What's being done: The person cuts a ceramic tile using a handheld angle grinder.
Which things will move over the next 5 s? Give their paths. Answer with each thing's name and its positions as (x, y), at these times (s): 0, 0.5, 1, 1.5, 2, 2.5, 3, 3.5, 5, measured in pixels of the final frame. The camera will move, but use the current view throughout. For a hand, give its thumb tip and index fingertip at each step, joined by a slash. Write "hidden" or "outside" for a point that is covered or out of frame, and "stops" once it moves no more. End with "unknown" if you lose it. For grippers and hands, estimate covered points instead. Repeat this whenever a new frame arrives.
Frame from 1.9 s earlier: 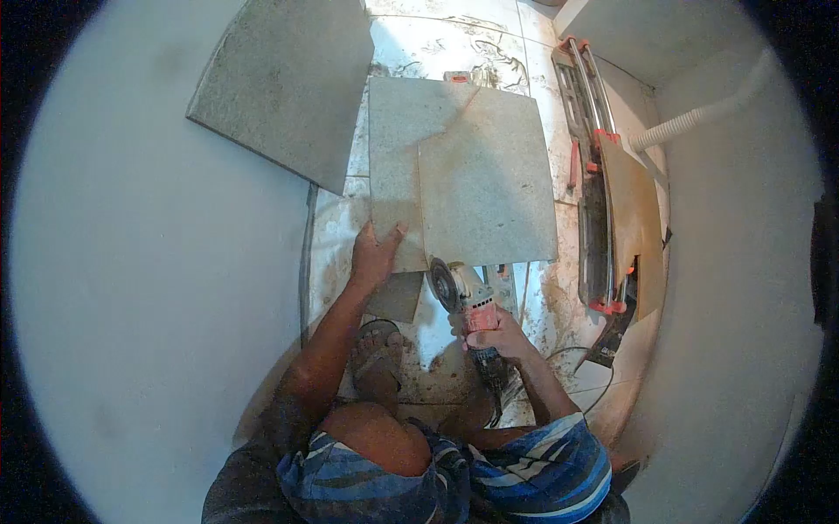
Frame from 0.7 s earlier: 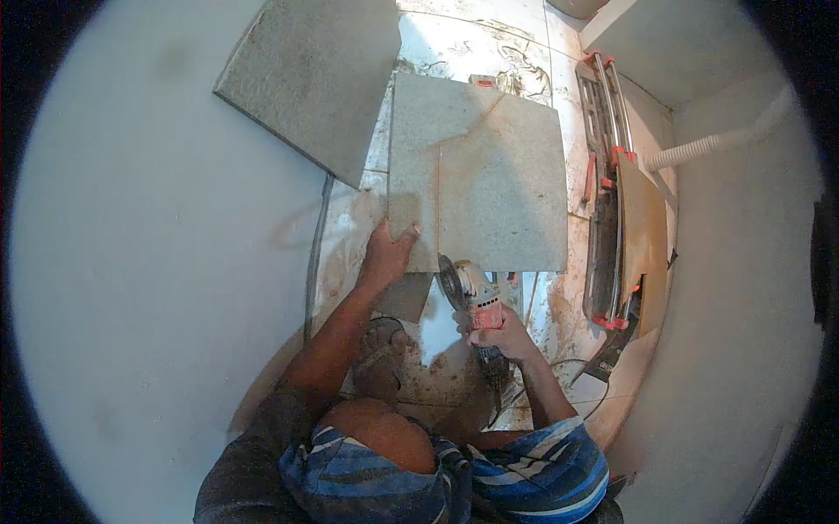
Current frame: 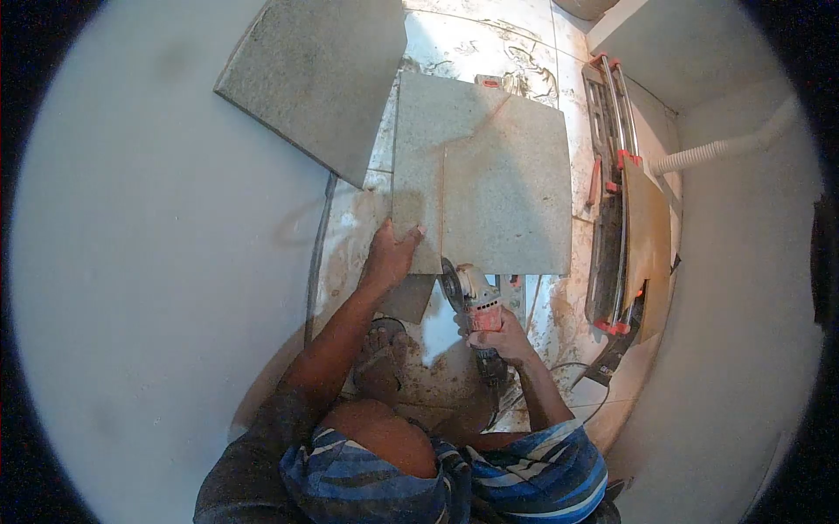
red and black angle grinder: (485, 316) (492, 303) (487, 297) (486, 295) (487, 294) (486, 296) (485, 291) (485, 288) (484, 282)
right hand: (473, 337)/(471, 313) (482, 333)/(474, 314) (477, 318)/(473, 303) (475, 317)/(471, 304) (476, 314)/(473, 302) (476, 316)/(474, 302) (474, 312)/(471, 299) (472, 309)/(471, 292) (475, 302)/(475, 290)

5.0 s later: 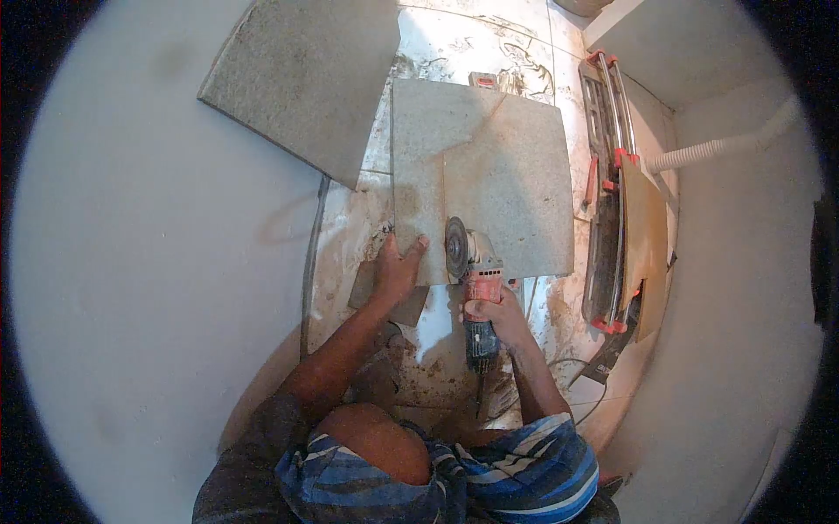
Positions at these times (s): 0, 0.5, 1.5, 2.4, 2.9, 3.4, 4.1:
red and black angle grinder: (481, 284) (481, 279) (481, 262) (482, 246) (481, 241) (481, 230) (480, 223)
right hand: (471, 305)/(472, 293) (472, 298)/(472, 293) (470, 280)/(469, 274) (472, 261)/(469, 255) (472, 257)/(468, 252) (470, 243)/(468, 239) (470, 236)/(468, 235)

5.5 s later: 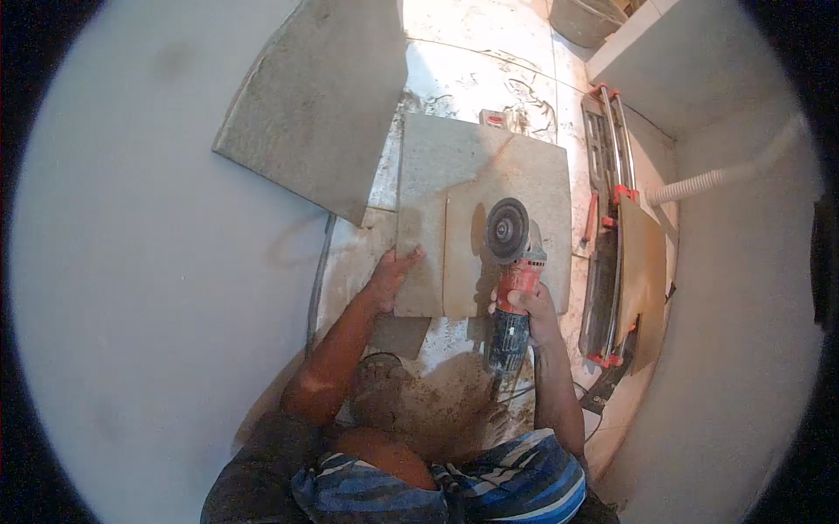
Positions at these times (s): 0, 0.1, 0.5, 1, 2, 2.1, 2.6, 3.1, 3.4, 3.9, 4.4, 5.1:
red and black angle grinder: (516, 279) (530, 288) (564, 338) (539, 348) (492, 339) (492, 341) (492, 344) (488, 341) (486, 339) (482, 336) (477, 333) (474, 333)
grey ceramic tile with cut lines: (484, 215) (487, 218) (494, 255) (492, 266) (479, 278) (479, 277) (479, 278) (475, 274) (474, 274) (470, 273) (466, 269) (462, 270)
left hand: (417, 249)/(423, 251) (429, 256)/(431, 257) (459, 328)/(456, 323) (418, 249)/(434, 249) (421, 291)/(422, 284) (418, 290)/(418, 282) (417, 288)/(417, 284) (412, 288)/(416, 285) (413, 289)/(415, 289) (411, 287)/(408, 287) (406, 283)/(409, 283) (402, 281)/(405, 280)
right hand: (513, 296)/(505, 283) (527, 305)/(519, 292) (566, 355)/(555, 336) (539, 365)/(529, 349) (486, 351)/(481, 345) (485, 353)/(481, 346) (481, 357)/(478, 351) (476, 357)/(474, 348) (474, 356)/(471, 350) (469, 352)/(467, 349) (466, 349)/(463, 345) (462, 349)/(459, 343)

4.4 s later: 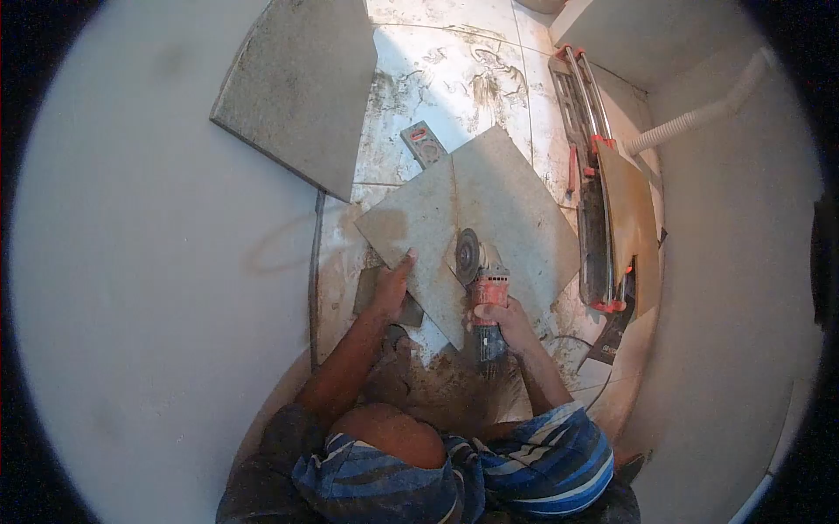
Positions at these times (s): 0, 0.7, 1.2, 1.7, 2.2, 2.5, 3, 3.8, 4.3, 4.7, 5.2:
red and black angle grinder: (489, 292) (486, 292) (484, 289) (482, 288) (479, 286) (480, 284) (482, 279) (479, 277) (480, 274) (482, 267) (481, 261)
left hand: (413, 254)/(416, 257) (409, 251)/(412, 254) (405, 252)/(411, 255) (404, 251)/(411, 257) (401, 247)/(405, 244) (407, 251)/(404, 248) (408, 250)/(404, 243) (403, 256)/(402, 251) (404, 252)/(404, 244) (404, 252)/(401, 245) (403, 260)/(399, 251)
right hand: (481, 309)/(477, 307) (477, 309)/(472, 306) (475, 307)/(471, 300) (472, 305)/(470, 298) (471, 302)/(467, 297) (470, 300)/(467, 296) (471, 294)/(468, 292) (470, 292)/(466, 292) (472, 287)/(468, 285) (473, 281)/(469, 281) (471, 274)/(468, 273)

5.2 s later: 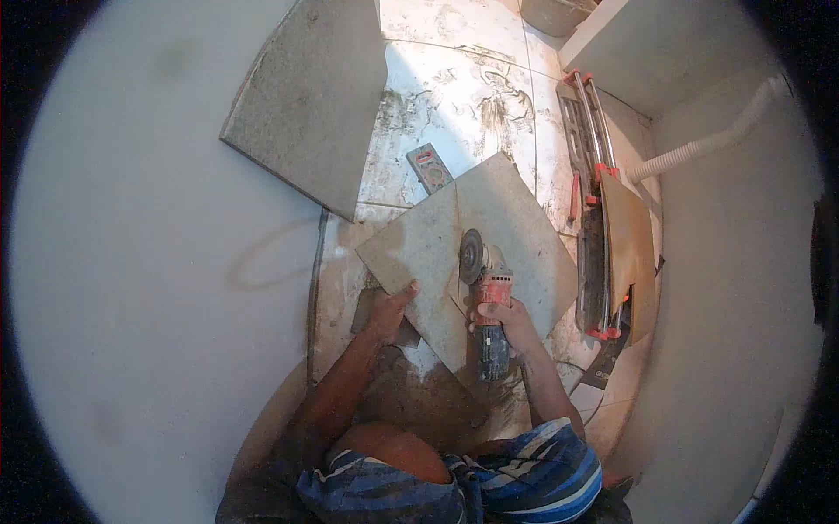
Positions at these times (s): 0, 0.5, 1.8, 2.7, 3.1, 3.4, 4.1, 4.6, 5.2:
red and black angle grinder: (494, 293) (493, 285) (491, 274) (489, 262) (488, 254) (488, 250) (498, 286) (489, 295) (488, 291)
right hand: (484, 307)/(481, 305) (484, 300)/(482, 298) (483, 287)/(478, 285) (481, 274)/(476, 273) (481, 264)/(478, 266) (481, 263)/(477, 261) (493, 301)/(486, 293) (483, 310)/(477, 305) (480, 307)/(475, 302)

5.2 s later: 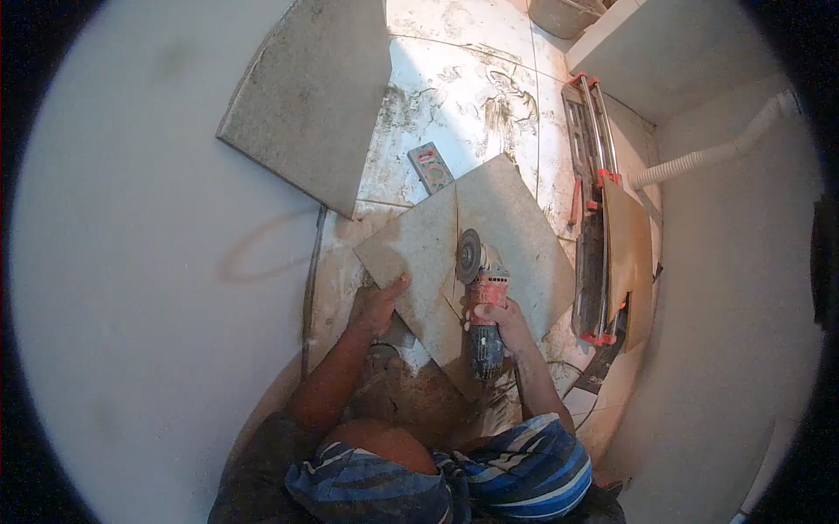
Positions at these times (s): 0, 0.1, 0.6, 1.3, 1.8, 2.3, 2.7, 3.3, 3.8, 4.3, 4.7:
red and black angle grinder: (488, 293) (488, 295) (488, 291) (490, 274) (490, 264) (489, 255) (489, 251) (488, 242) (488, 236) (488, 231) (489, 227)
right hand: (480, 309)/(475, 304) (479, 309)/(474, 304) (479, 307)/(476, 304) (482, 288)/(477, 282) (482, 277)/(477, 273) (481, 269)/(478, 268) (482, 268)/(479, 266) (481, 258)/(477, 256) (480, 251)/(478, 250) (481, 245)/(478, 246) (481, 240)/(474, 238)

